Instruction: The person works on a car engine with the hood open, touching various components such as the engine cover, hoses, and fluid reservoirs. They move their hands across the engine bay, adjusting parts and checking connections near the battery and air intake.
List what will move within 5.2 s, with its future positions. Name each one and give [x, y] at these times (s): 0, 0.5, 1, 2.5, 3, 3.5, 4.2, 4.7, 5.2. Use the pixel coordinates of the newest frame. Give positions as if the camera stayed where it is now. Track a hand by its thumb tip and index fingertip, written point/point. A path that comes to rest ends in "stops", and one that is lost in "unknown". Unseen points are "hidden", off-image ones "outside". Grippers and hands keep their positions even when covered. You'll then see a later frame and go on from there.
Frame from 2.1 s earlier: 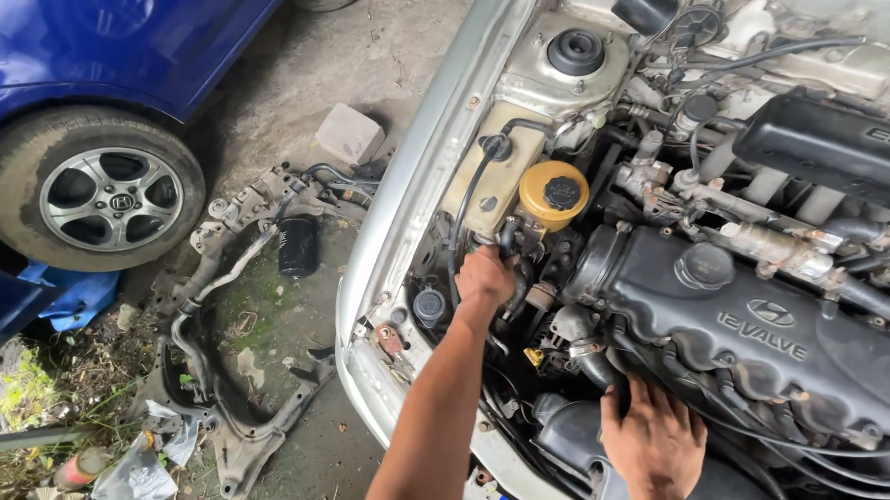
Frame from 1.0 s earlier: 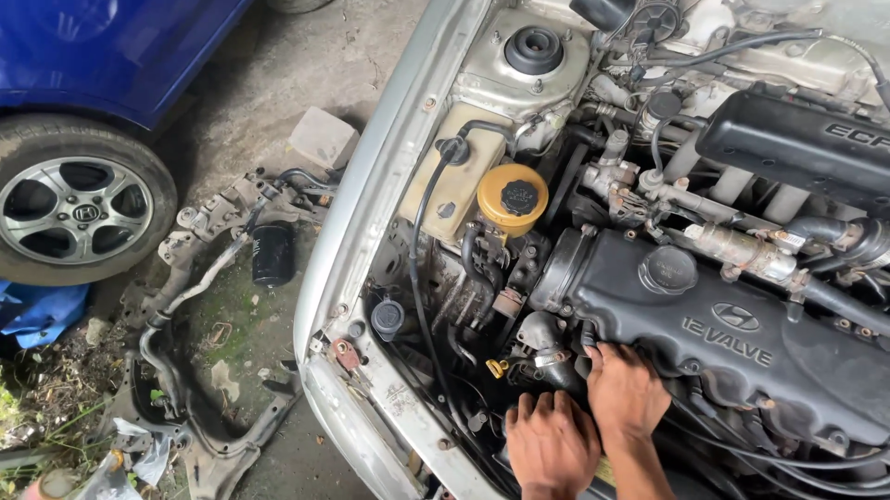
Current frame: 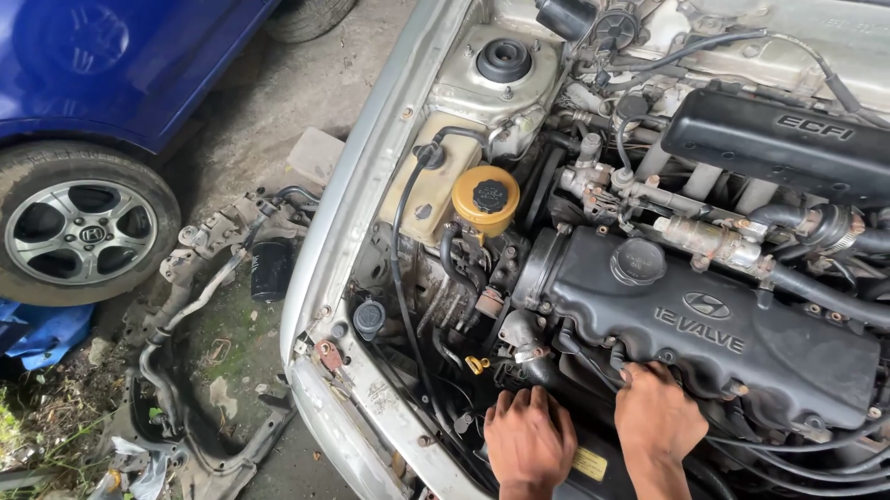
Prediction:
left hand: [559, 407]/[545, 415] [559, 404]/[547, 413] [562, 408]/[547, 410] [558, 361]/[546, 398] [576, 394]/[527, 382] [575, 387]/[530, 380] outside outside outside
right hand: [632, 379]/[625, 372] [673, 400]/[675, 387] [681, 412]/[670, 395] [677, 416]/[684, 444] [680, 415]/[689, 448] [713, 448]/outside [721, 463]/outside [715, 463]/[730, 499] [714, 466]/outside

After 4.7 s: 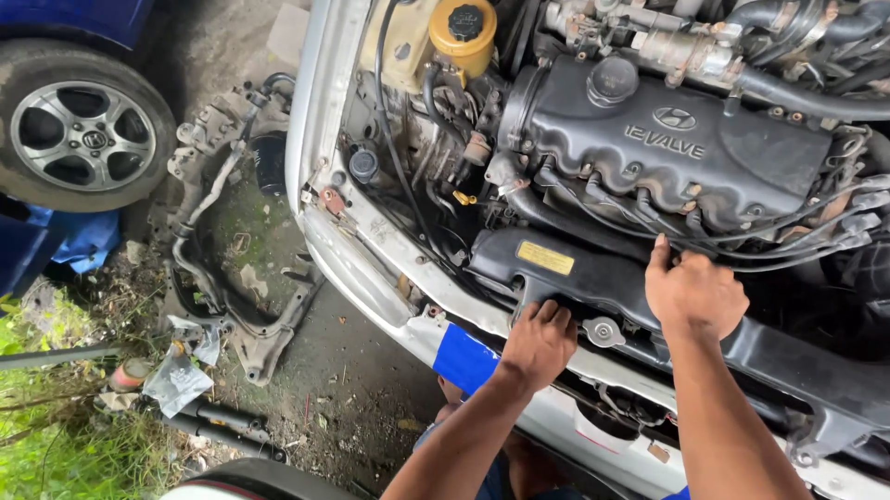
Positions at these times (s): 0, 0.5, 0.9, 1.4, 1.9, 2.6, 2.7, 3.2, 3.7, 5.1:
left hand: [571, 331]/[563, 333] [568, 337]/[563, 336] [520, 326]/[506, 313] [474, 265]/[464, 282] [456, 265]/[449, 268] [671, 241]/[673, 232] [697, 231]/[699, 222] [733, 89]/[716, 99] [734, 84]/[716, 91] [729, 91]/[714, 97]
right hand: [662, 241]/[674, 274] [661, 244]/[673, 274] [663, 242]/[673, 272] [669, 237]/[682, 265] [676, 239]/[684, 265] [718, 242]/[714, 261] [744, 248]/[732, 264] [836, 170]/[825, 178] [747, 68]/[760, 51] outside

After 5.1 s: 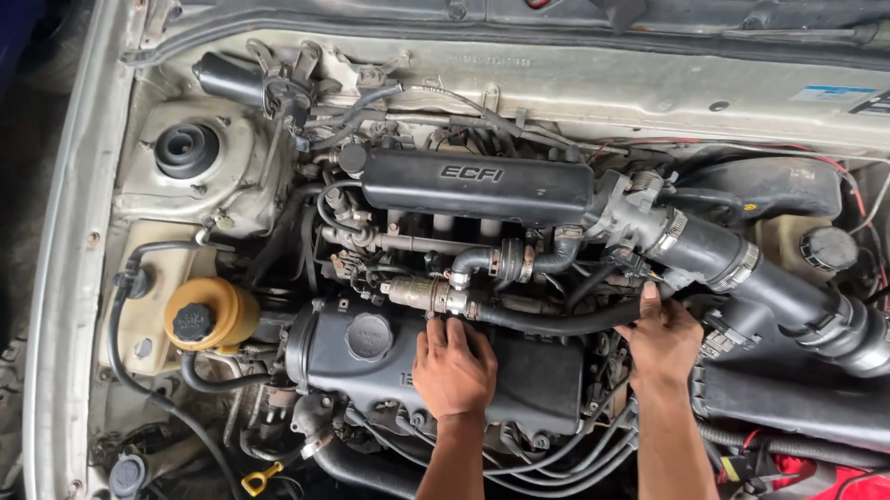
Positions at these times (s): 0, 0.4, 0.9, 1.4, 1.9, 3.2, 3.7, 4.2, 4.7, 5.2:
long curved black rubber hose: [570, 325] [557, 328] [541, 325] stops
left hand: [473, 333]/[461, 340] [472, 336]/[462, 343] [469, 333]/[460, 340] [471, 332]/[461, 340] [471, 329]/[460, 339] [468, 329]/[459, 338] [476, 331]/[462, 340] [472, 330]/[460, 340] [472, 332]/[457, 339] [452, 325]/[449, 338]
right hand: [650, 283]/[638, 298] [586, 302]/[604, 303] [560, 305]/[598, 315] [565, 298]/[597, 306] [506, 276]/[508, 264] [552, 231]/[550, 252] [564, 201]/[568, 219] [499, 128]/[507, 117] [519, 138]/[531, 123] [446, 145]/[469, 139]

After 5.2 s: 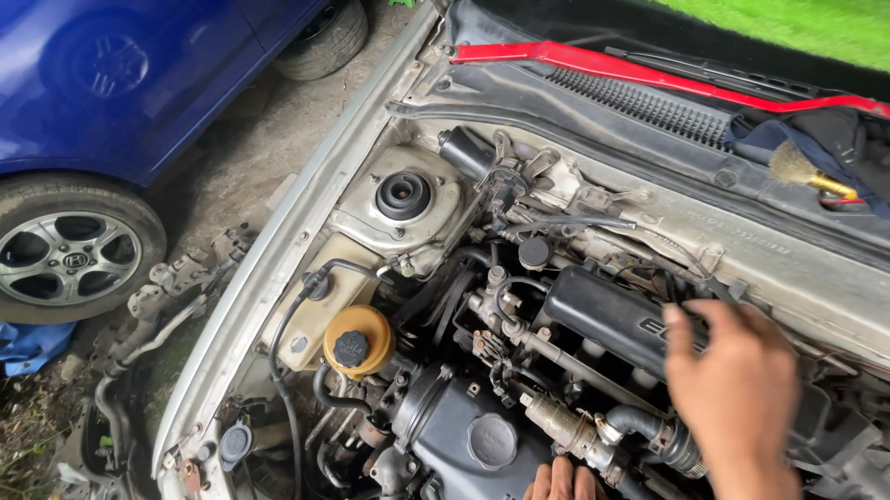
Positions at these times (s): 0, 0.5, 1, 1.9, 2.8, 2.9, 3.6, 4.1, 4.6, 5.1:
left hand: [583, 478]/[581, 497] [591, 493]/[579, 497] [593, 497]/[578, 496] [590, 485]/outside [529, 383]/[536, 380] [533, 386]/[536, 377] [492, 385]/[498, 361] [499, 369]/[503, 352] [521, 351]/[497, 347] [513, 369]/[505, 365]
right hand: [670, 313]/[692, 312] [586, 394]/[578, 388] [583, 391]/[582, 388] [618, 490]/[642, 450] [614, 480]/[629, 450] stops

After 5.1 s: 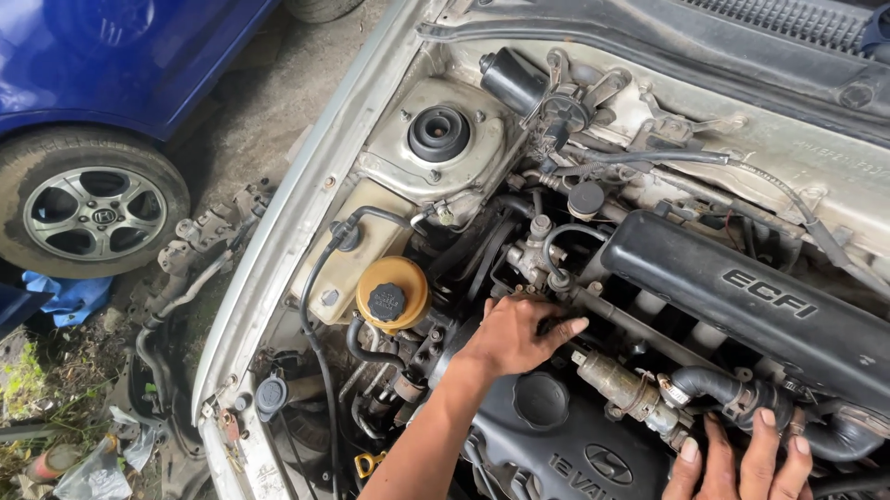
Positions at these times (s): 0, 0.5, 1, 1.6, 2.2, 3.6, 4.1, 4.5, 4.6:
left hand: [587, 328]/[569, 323] [779, 343]/[722, 356] [818, 381]/[736, 361] [856, 395]/[776, 350] [704, 454]/[678, 386] [702, 458]/[688, 401] stops
right hand: [697, 443]/[711, 417] [699, 444]/[710, 412] [700, 446]/[720, 416] [705, 444]/[724, 417] [711, 458]/[732, 431] outside/[835, 498] [808, 483]/[804, 454] [816, 494]/[826, 459] outside

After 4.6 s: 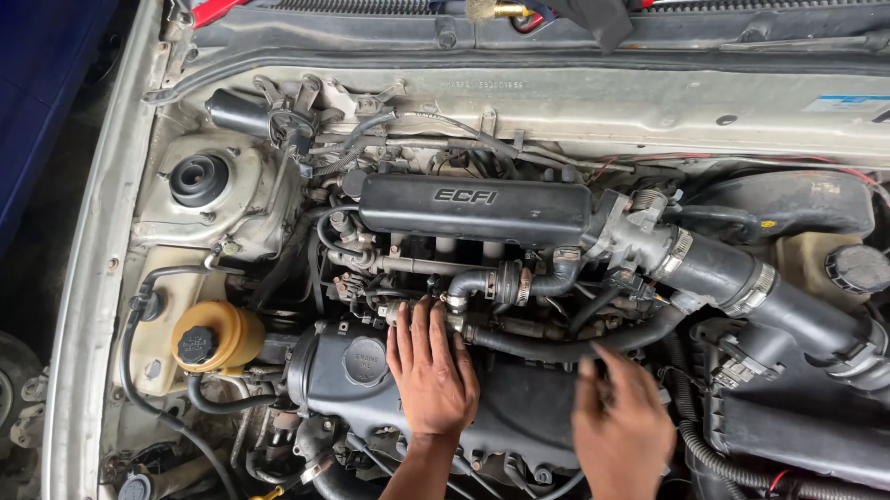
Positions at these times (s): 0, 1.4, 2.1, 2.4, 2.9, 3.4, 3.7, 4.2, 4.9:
left hand: [457, 343]/[438, 304] [460, 342]/[439, 304] [467, 356]/[449, 316] [596, 437]/[602, 383] stops
right hand: [584, 362]/[593, 343] [627, 372]/[627, 360] [726, 366]/[727, 387] [723, 370]/[730, 380] [726, 365]/[733, 380] [636, 425]/[665, 426] [635, 408]/[647, 426] [635, 429]/[662, 444] [646, 455]/[662, 477]

